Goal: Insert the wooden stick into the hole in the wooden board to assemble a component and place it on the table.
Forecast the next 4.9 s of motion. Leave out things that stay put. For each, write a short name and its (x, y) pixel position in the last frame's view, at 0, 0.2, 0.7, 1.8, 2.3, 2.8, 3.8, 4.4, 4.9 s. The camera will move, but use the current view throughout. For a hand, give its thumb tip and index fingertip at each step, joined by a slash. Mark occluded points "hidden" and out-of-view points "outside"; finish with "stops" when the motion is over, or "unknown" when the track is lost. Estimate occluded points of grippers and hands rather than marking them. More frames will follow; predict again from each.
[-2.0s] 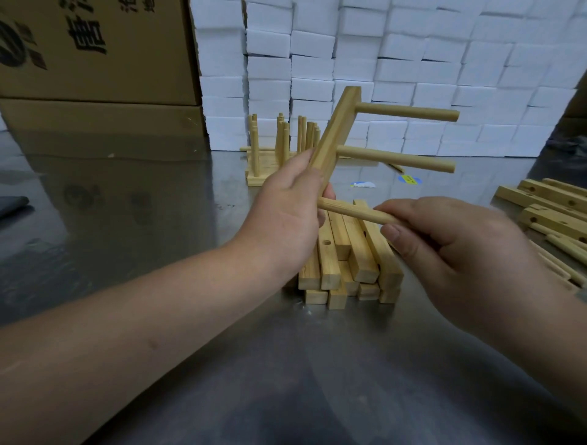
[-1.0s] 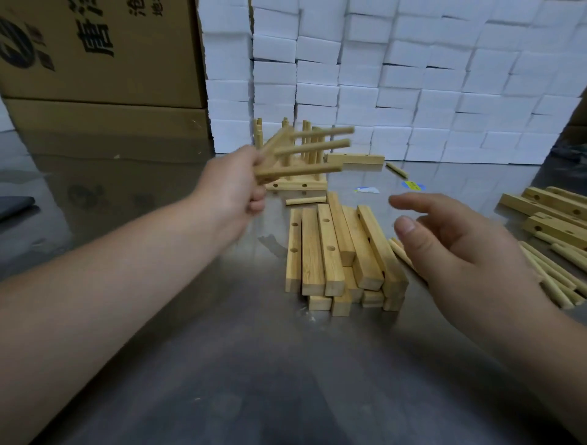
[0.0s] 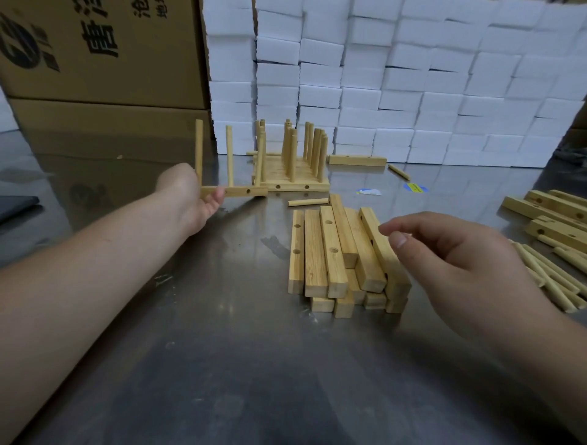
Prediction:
wooden bar with pegs: (231, 192) (231, 191) (260, 199) (297, 190) stops
round wooden stick: (199, 153) (198, 150) (230, 167) (266, 160) stops
round wooden stick: (308, 202) (308, 202) (308, 202) (308, 202) (317, 198) (312, 201) (408, 213) hidden hidden
left hand: (195, 183)/(199, 179) (206, 189)/(208, 183) (241, 199)/(225, 192) (268, 185)/(253, 179) (296, 200)/(307, 199) (289, 197)/(283, 202) (374, 204)/(384, 195) (309, 215)/(296, 194) (303, 202)/(297, 180)
right hand: (392, 240)/(377, 248) (393, 237)/(377, 248) (388, 242)/(370, 253) (391, 233)/(374, 246) (430, 229)/(410, 227) (400, 261)/(397, 249) (406, 220)/(392, 200) (415, 244)/(426, 256) (403, 261)/(402, 249)

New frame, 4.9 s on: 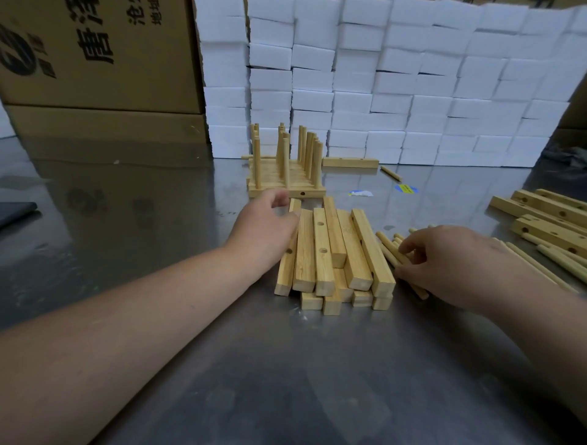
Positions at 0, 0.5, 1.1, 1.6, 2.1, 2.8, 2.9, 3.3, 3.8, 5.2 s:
wooden bar with drilled holes: (289, 248) (284, 243) (270, 231) (305, 226) (315, 216) (316, 216) (318, 215) (326, 213) (322, 218) (341, 176)
round wooden stick: hidden (399, 217) (390, 208) (390, 201) (394, 201) (393, 199) (393, 198) (408, 200) (400, 206) (371, 241)
left hand: (294, 204)/(289, 184) (299, 204)/(304, 190) (288, 199)/(284, 191) (329, 182)/(346, 159) (332, 187)/(355, 162) (339, 188)/(353, 167) (341, 186)/(357, 165) (345, 188)/(366, 164) (343, 193)/(366, 171) (331, 166)/(343, 168)
right hand: (391, 260)/(391, 248) (409, 222)/(393, 217) (403, 213)/(377, 206) (399, 209)/(371, 195) (407, 200)/(383, 191) (414, 202)/(386, 186) (411, 198)/(385, 185) (404, 209)/(388, 181) (403, 217)/(393, 208) (365, 249)/(353, 247)

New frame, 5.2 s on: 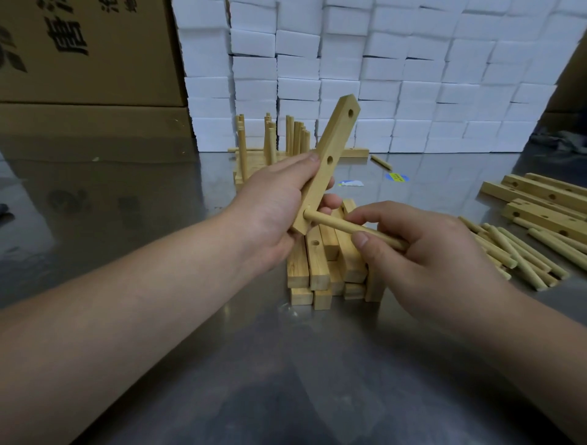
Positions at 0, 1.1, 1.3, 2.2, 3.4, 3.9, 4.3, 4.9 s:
wooden bar with drilled holes: (326, 161) (326, 150) (327, 147) (314, 144) (282, 163) (325, 167) (330, 164) (330, 168)
round wooden stick: (356, 229) (358, 234) (356, 235) (361, 210) (308, 200) (347, 239) (353, 233) (354, 238)
left hand: (317, 154)/(330, 155) (322, 151)/(338, 175) (322, 151)/(341, 171) (301, 149)/(326, 161) (269, 165)/(289, 186) (316, 171)/(334, 172) (319, 168)/(341, 147) (320, 170)/(340, 146)
right hand: (354, 240)/(342, 237) (341, 240)/(321, 226) (340, 224)/(334, 258) (373, 214)/(368, 196) (398, 257)/(418, 262) (394, 201)/(386, 207) (403, 195)/(373, 195) (398, 198)/(367, 198)

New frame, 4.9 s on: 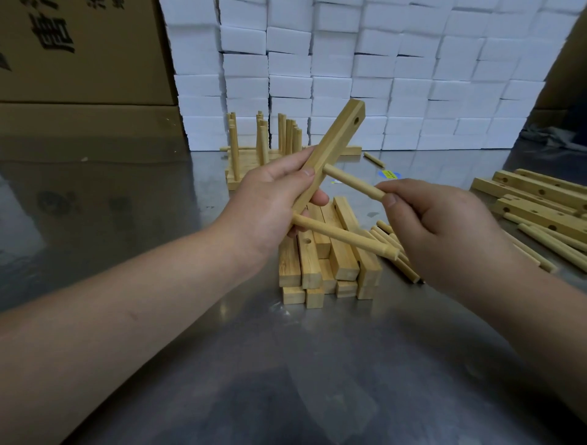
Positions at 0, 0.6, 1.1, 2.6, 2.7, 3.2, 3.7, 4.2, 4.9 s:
wooden bar with drilled holes: (321, 165) (321, 171) (327, 177) (317, 160) (294, 162) (299, 155) (310, 157) (318, 157) (325, 159)
round wooden stick: (346, 236) (347, 252) (354, 263) (384, 208) (381, 216) (386, 202) (352, 233) (358, 229) (354, 242)
round wooden stick: (367, 189) (368, 196) (371, 202) (388, 152) (352, 139) (361, 147) (374, 157) (386, 161) (395, 177)
left hand: (310, 168)/(331, 143) (319, 167)/(340, 135) (326, 171)/(354, 146) (314, 166)/(336, 174) (294, 163)/(314, 168) (296, 161)/(317, 160) (310, 162)/(332, 160) (316, 164)/(339, 165) (319, 170)/(352, 166)
right hand: (389, 195)/(358, 195) (372, 207)/(371, 219) (374, 204)/(365, 214) (365, 197)/(334, 206) (358, 208)/(330, 212) (381, 194)/(379, 219) (345, 242)/(322, 238) (342, 235)/(320, 221) (333, 238)/(308, 233)

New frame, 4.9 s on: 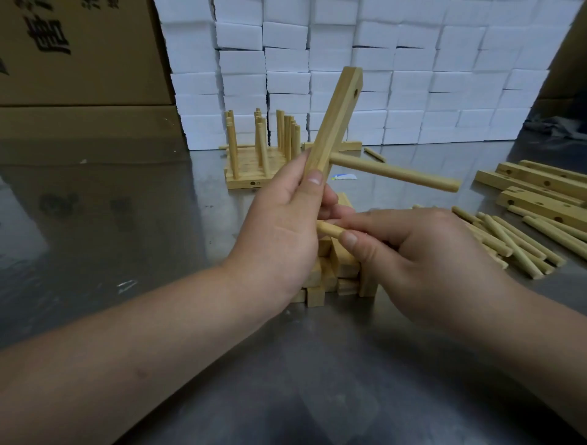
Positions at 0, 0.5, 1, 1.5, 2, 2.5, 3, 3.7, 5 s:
wooden bar with drilled holes: (322, 154) (294, 142) (327, 156) (328, 166) (325, 159) (324, 162) (329, 192) (289, 145) (285, 145)
round wooden stick: (353, 239) (340, 210) (356, 247) (373, 257) (355, 254) (359, 252) (274, 131) (255, 54) (337, 72)
round wooden stick: (394, 172) (356, 146) (384, 180) (387, 184) (376, 184) (379, 186) (353, 121) (320, 78) (346, 127)
left hand: (316, 166)/(349, 161) (287, 149)/(313, 161) (316, 163)/(351, 137) (338, 169)/(365, 165) (321, 161)/(355, 144) (326, 172)/(354, 148) (311, 189)/(333, 203) (304, 151)/(323, 159) (268, 148)/(299, 173)
right hand: (331, 236)/(306, 230) (392, 169)/(376, 199) (387, 185)/(359, 168) (381, 181)/(363, 189) (385, 184)/(379, 214) (381, 174)/(365, 204) (379, 183)/(399, 124) (410, 162)/(383, 178) (372, 206)/(342, 204)

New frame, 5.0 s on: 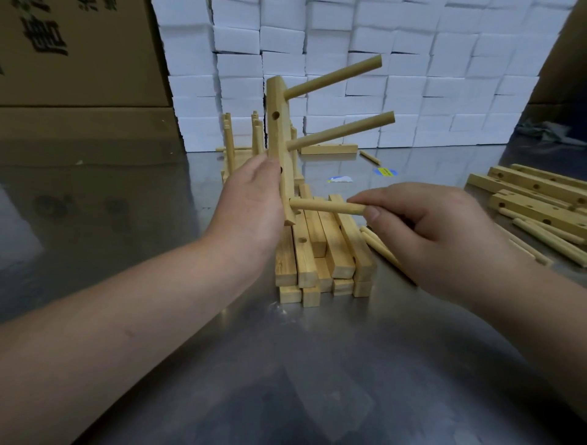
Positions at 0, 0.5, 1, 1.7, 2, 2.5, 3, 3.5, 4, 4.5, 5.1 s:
wooden bar with drilled holes: (282, 149) (299, 143) (292, 133) (297, 136) (292, 143) (292, 165) (311, 192) (346, 175) (259, 175) (256, 197) (262, 193)
round wooden stick: (333, 78) (381, 86) (379, 69) (375, 72) (360, 66) (355, 87) (241, 111) (288, 114) (221, 129) (219, 164) (226, 163)
round wooden stick: (341, 131) (370, 153) (365, 147) (368, 145) (363, 140) (347, 122) (317, 110) (347, 112) (263, 133) (257, 161) (260, 160)
round wooden stick: (341, 207) (348, 213) (340, 222) (349, 212) (363, 208) (333, 170) (381, 110) (413, 110) (302, 138) (293, 161) (294, 159)
left hand: (265, 151)/(296, 176) (274, 151)/(300, 149) (270, 150)/(309, 149) (267, 142)/(316, 162) (296, 152)/(319, 156) (295, 155)/(312, 165) (312, 179)/(316, 198) (287, 169)/(292, 167) (216, 169)/(212, 157) (218, 195)/(212, 189) (229, 191)/(218, 185)
right hand: (366, 208)/(338, 206) (352, 217)/(333, 210) (338, 214)/(340, 249) (355, 202)/(338, 215) (366, 191)/(357, 177) (415, 179)/(395, 150) (381, 173)/(374, 165) (408, 161)/(399, 166) (408, 172)/(396, 164) (400, 175)/(385, 171) (381, 186)/(366, 189)

